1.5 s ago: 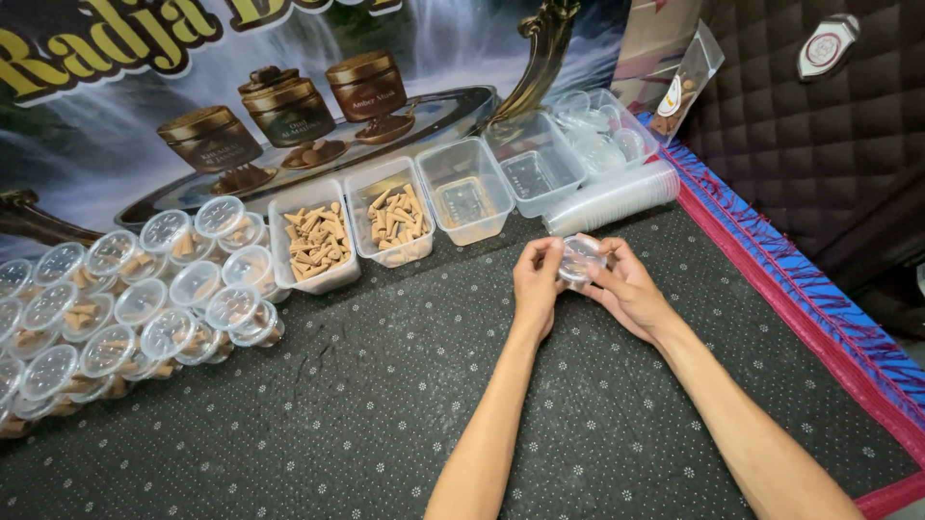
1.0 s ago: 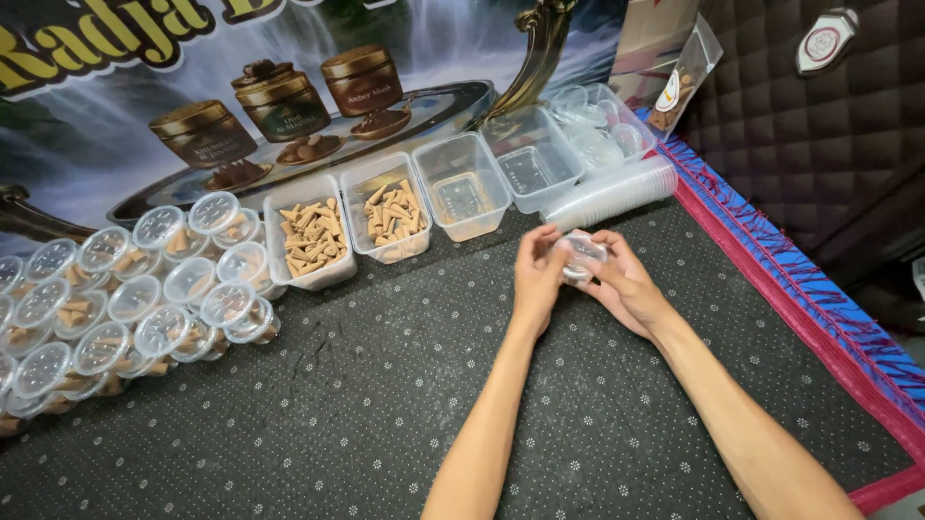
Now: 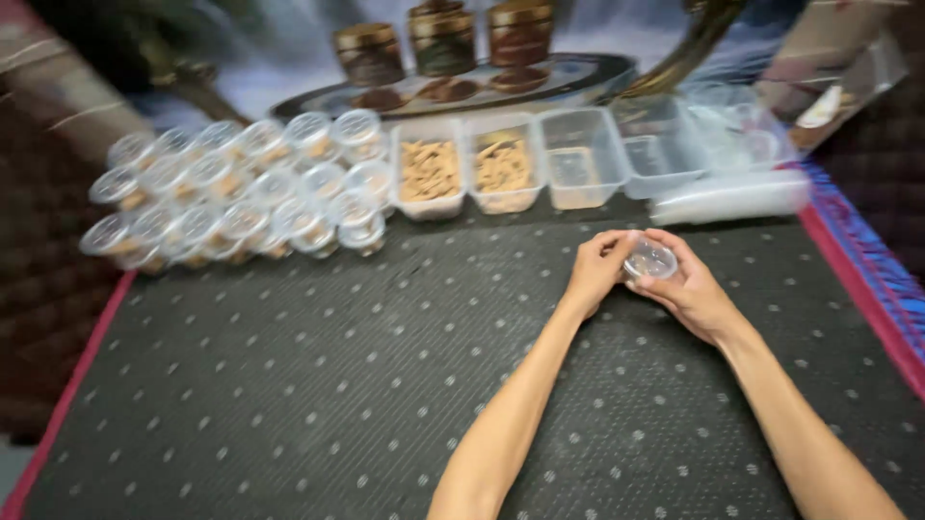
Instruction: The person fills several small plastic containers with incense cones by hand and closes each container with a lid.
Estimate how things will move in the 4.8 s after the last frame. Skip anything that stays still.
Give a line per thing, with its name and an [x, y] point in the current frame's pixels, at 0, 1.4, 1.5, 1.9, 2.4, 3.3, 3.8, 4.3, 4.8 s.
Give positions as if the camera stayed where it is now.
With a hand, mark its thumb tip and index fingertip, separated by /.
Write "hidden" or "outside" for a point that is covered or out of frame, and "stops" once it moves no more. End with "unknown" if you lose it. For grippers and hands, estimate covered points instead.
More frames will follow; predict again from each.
lidded clear plastic cup of incense cones: [649, 261] [245, 167] stops
small clear plastic cup: hidden hidden hidden hidden hidden [659, 207] [657, 206] [564, 227] [492, 232]
left hand: [636, 236]/[637, 232] [233, 174]/[223, 165] [234, 175]/[226, 168] [214, 176]/[204, 168] [514, 224]/[509, 221] [667, 230]/[646, 193] [660, 223]/[645, 193] [565, 249]/[544, 226] [493, 258]/[474, 239]
right hand: [635, 283]/[647, 233] [247, 182]/[236, 160] [252, 184]/[239, 162] [257, 185]/[244, 160] [520, 236]/[515, 220] [692, 225]/[697, 201] [692, 224]/[698, 199] [684, 226]/[694, 198] [566, 203]/[562, 183]

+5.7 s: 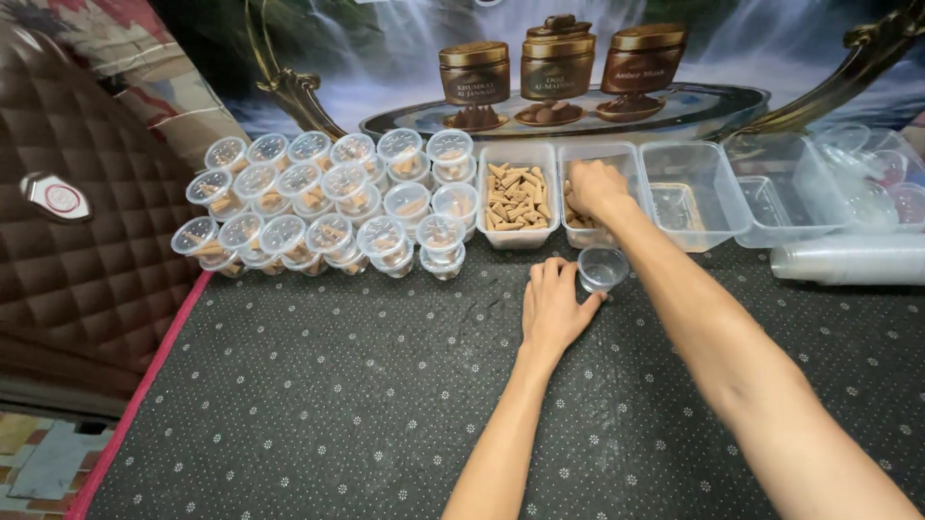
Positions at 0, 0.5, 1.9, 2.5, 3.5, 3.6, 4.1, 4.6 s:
tan incense cone: hidden hidden hidden [575, 185] [625, 261] [616, 270] [608, 278] [609, 275]
left hand: [602, 299]/[578, 271] [611, 296]/[591, 249] [606, 292]/[588, 248] [606, 291]/[587, 248] [616, 300]/[600, 255] stops
right hand: [568, 192]/[578, 179] [611, 212]/[609, 194] [595, 205]/[592, 201] [571, 183]/[570, 181] [629, 259]/[624, 251] [621, 268]/[616, 261] [612, 277]/[608, 270] [620, 250]/[612, 243]

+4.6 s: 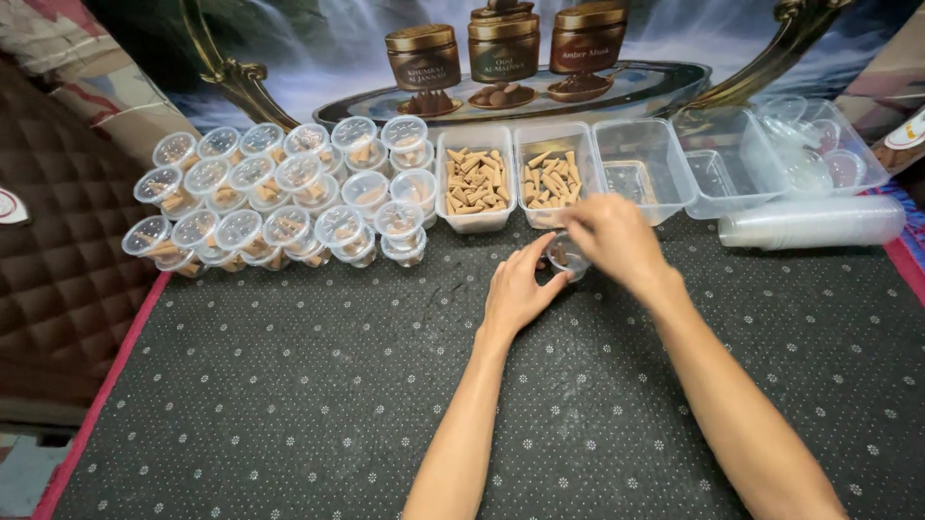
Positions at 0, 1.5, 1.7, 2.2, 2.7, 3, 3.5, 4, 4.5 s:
small clear plastic cup: [567, 256] [571, 253] [567, 256] [565, 254] [571, 256] [571, 256] [571, 255] [571, 256] [663, 264]
tan incense cone: hidden [579, 213] [573, 249] [566, 255] [565, 259] [565, 259] [565, 259] [565, 259] hidden
tan incense cone: hidden hidden hidden hidden hidden hidden [569, 193] [581, 255] hidden
left hand: [566, 279]/[553, 235] [571, 278]/[554, 235] [572, 279]/[555, 236] [573, 280]/[556, 237] [572, 280]/[554, 236] [572, 280]/[555, 237] [572, 279]/[554, 236] [574, 280]/[557, 239] [676, 282]/[655, 240]
right hand: [570, 229]/[563, 223] [590, 218]/[580, 215] [586, 260]/[577, 253] [585, 263]/[578, 259] [551, 177]/[557, 174] [552, 177]/[551, 176] [576, 196]/[578, 197] [593, 256]/[590, 252] [689, 253]/[682, 256]

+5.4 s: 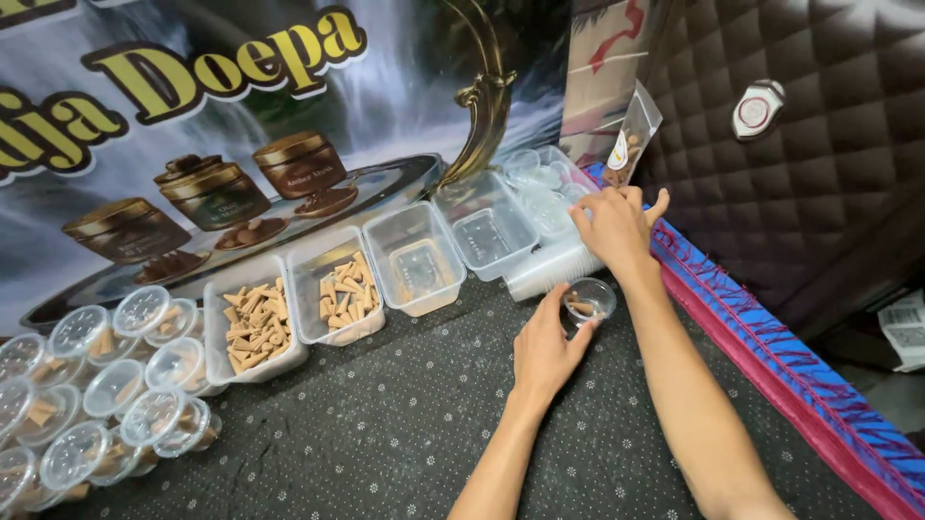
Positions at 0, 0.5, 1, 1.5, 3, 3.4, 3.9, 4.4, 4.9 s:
round clear plastic lid: hidden [597, 202] [601, 291] [583, 325] [587, 342] [583, 335] [585, 340] [581, 334] [583, 342]
left hand: [593, 323]/[564, 285] [581, 324]/[551, 287] [556, 321]/[547, 291] [572, 319]/[564, 302] [579, 328]/[579, 319] [579, 330]/[572, 307] [576, 325]/[576, 317] [574, 325]/[568, 308] [580, 328]/[581, 315]
right hand: [577, 211]/[581, 210] [594, 201]/[593, 199] [618, 287]/[620, 282] [602, 309]/[595, 295] [591, 315]/[582, 301] [593, 311]/[593, 305] [594, 315]/[582, 298] [591, 310]/[594, 303] [586, 315]/[582, 302]

